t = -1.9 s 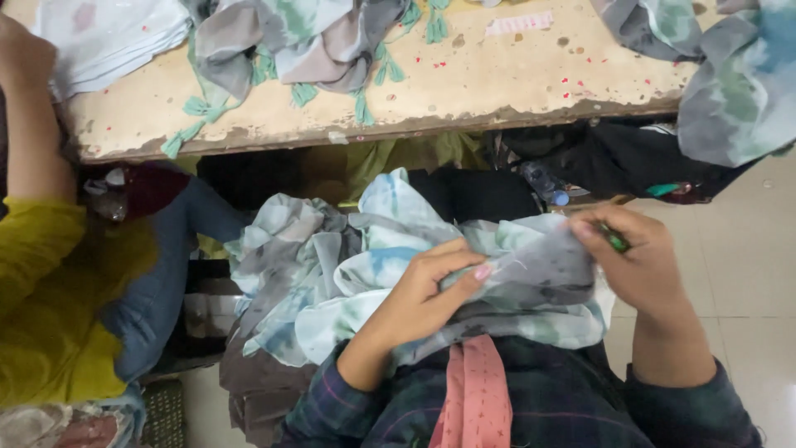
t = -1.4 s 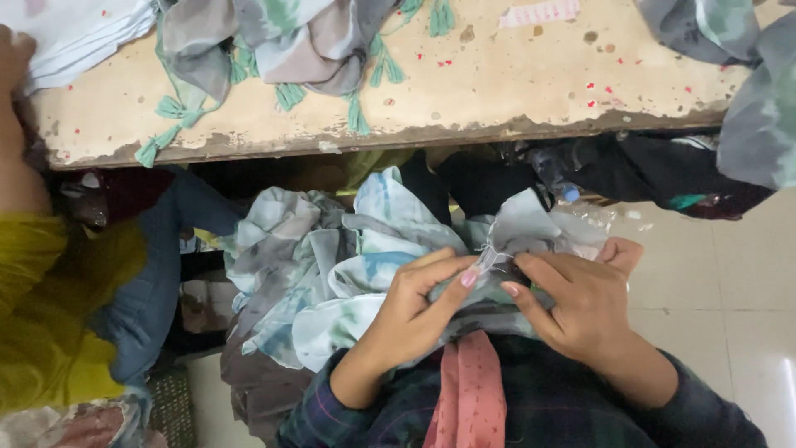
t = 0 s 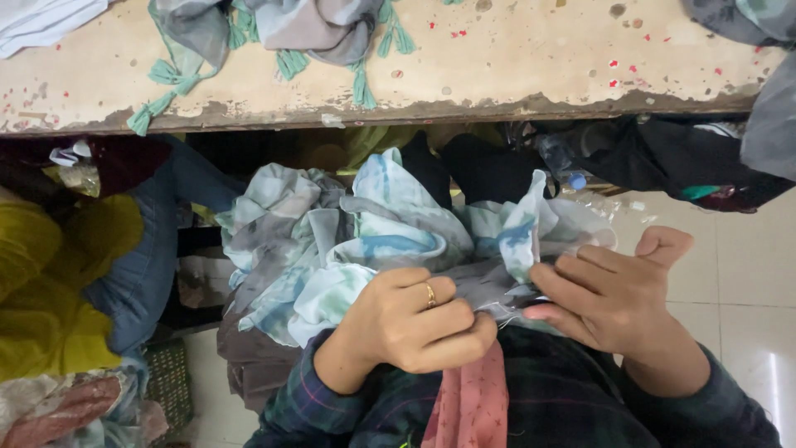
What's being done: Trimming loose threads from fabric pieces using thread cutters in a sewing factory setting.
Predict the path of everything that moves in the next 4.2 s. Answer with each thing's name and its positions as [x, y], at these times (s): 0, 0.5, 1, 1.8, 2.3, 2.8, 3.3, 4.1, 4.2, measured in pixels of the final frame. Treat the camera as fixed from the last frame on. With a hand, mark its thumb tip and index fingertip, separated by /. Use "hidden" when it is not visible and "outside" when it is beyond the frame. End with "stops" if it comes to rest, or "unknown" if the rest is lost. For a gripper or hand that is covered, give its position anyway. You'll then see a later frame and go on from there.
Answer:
blue, green and grey printed scarf: [454, 249] [450, 252] [467, 262] [449, 253] [447, 254] [440, 249] [441, 258] [440, 267] [440, 272]
green thread cutter: [532, 296] [526, 301] [692, 232] [571, 269] [553, 285] [562, 297] [559, 293] [540, 300] [594, 270]
left hand: [482, 300]/[469, 332] [484, 297]/[467, 334] [438, 289]/[429, 294] [461, 279]/[454, 289] [468, 285]/[460, 292] [461, 290]/[451, 306] [467, 326]/[444, 355] [437, 335]/[403, 374] [383, 349]/[355, 386]
right hand: [527, 305]/[543, 275] [530, 306]/[535, 283] [655, 233]/[646, 229] [551, 277]/[550, 246] [529, 275]/[511, 284] [547, 282]/[516, 278] [515, 301]/[502, 288] [520, 330]/[500, 300] [578, 276]/[560, 263]

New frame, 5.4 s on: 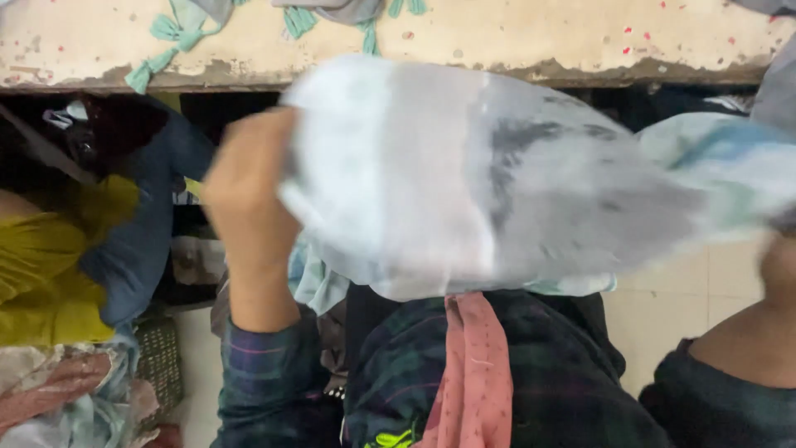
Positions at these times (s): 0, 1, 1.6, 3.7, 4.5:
blue, green and grey printed scarf: [485, 187] [493, 210] [456, 190] [493, 249] [457, 192]
green thread cutter: [784, 220] hidden [625, 207] hidden [573, 236]
left hand: [279, 160]/[293, 125] [330, 156]/[333, 171] [330, 235]/[340, 231] [306, 236]/[301, 229] [473, 245]/[498, 250]

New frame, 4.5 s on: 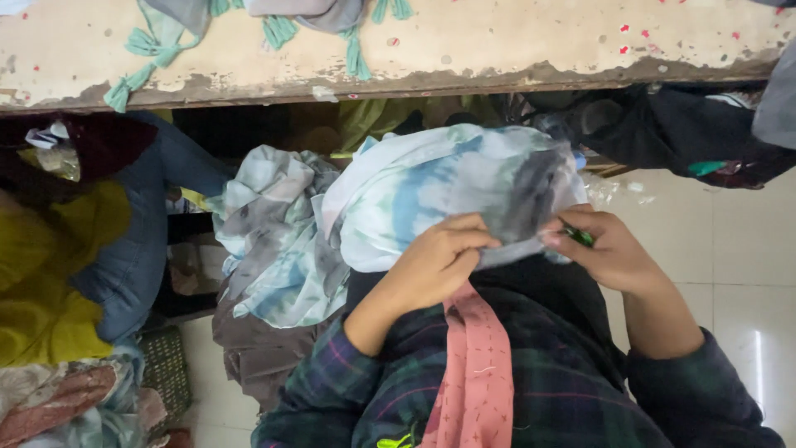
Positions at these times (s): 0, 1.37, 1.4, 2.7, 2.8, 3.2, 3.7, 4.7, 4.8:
blue, green and grey printed scarf: [454, 193] [460, 202] [460, 202] [456, 211] [455, 207] [479, 218] [473, 211] stops
green thread cutter: [576, 234] [576, 253] [574, 254] [547, 288] [539, 293] [717, 218] [567, 267] [556, 267] [555, 294]
left hand: [472, 249]/[498, 253] [511, 280]/[524, 268] [506, 276]/[521, 268] [478, 290]/[472, 312] [475, 281]/[476, 283] [437, 272]/[443, 277] [443, 271]/[451, 289] [474, 297]/[434, 295] [468, 284]/[435, 298]
right hand: [541, 238]/[536, 235] [560, 265]/[534, 234] [544, 274]/[529, 245] [529, 300]/[521, 269] [528, 289]/[526, 271] [667, 208]/[634, 243] [517, 259]/[507, 249] [516, 288]/[508, 254] [510, 280]/[510, 279]

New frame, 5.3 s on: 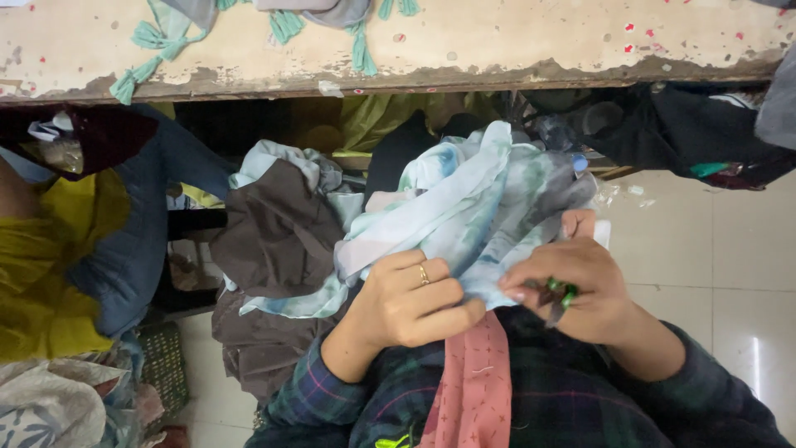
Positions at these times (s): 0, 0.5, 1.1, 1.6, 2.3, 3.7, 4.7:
blue, green and grey printed scarf: [473, 212] [470, 213] [472, 235] [528, 294] [501, 247] [472, 241] [472, 224]
green thread cutter: [558, 294] [540, 291] [558, 289] [571, 230] [583, 169] [550, 174] hidden
left hand: [482, 302]/[473, 311] [472, 281]/[451, 312] [434, 327]/[426, 321] [382, 351]/[389, 339] [450, 218]/[439, 177] [392, 209]/[395, 204] [159, 238]/[173, 235]
right hand: [510, 287]/[501, 285] [526, 292]/[513, 296] [542, 306]/[530, 285] [709, 315]/[683, 289] [563, 174]/[560, 164] [536, 180]/[535, 165] [743, 197]/[782, 146]

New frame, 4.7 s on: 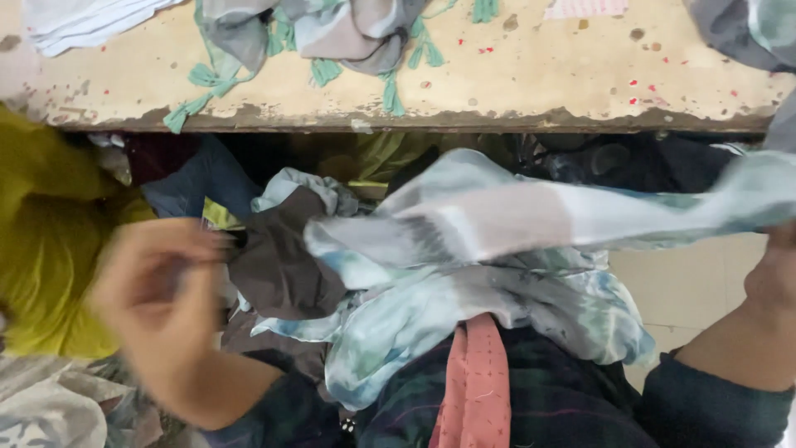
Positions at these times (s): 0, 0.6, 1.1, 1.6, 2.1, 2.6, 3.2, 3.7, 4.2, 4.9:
green thread cutter: hidden [617, 224] [564, 279] [550, 293] [549, 290] [544, 289] [533, 277] [560, 270] [607, 261] [570, 291]
left hand: [209, 254]/[223, 252] [395, 232]/[407, 222] [497, 289]/[496, 278] [515, 298]/[518, 292] [517, 301]/[518, 297] [519, 302]/[522, 299] [494, 274]/[500, 262] [496, 278]/[499, 269] [341, 264]/[352, 265] [456, 276]/[461, 274]
right hand: [753, 239]/[788, 191] [606, 222]/[595, 200] [501, 279]/[497, 267] [547, 307]/[551, 267] [551, 303]/[555, 269] [551, 294]/[554, 275] [530, 274]/[548, 267] [540, 281]/[536, 251] [571, 266]/[562, 261] [513, 284]/[513, 273]

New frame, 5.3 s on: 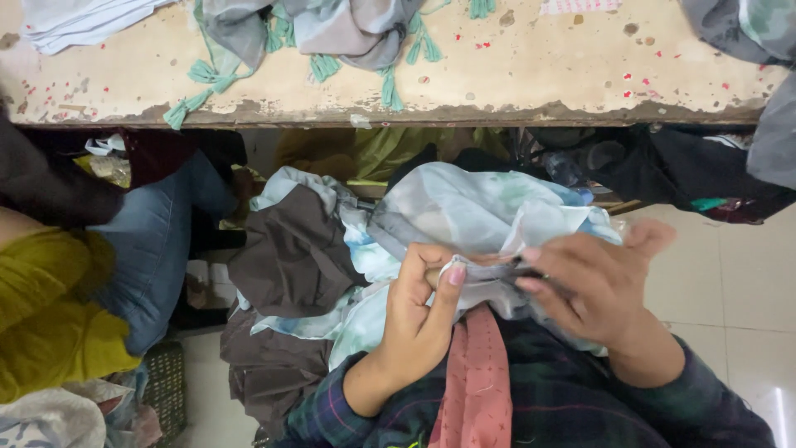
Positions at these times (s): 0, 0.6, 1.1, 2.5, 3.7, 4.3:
green thread cutter: [535, 270] [563, 271] [602, 281] [579, 281] [583, 260] [559, 265]
left hand: [456, 270]/[459, 276] [447, 265]/[451, 274] [429, 255]/[441, 269] [431, 294]/[402, 253] [471, 291]/[422, 309] [498, 301]/[483, 272]
right hand: [529, 277]/[524, 252] [533, 288]/[544, 253] [580, 304]/[564, 266] [544, 278]/[536, 284] [533, 256]/[532, 254] [514, 272]/[511, 267]

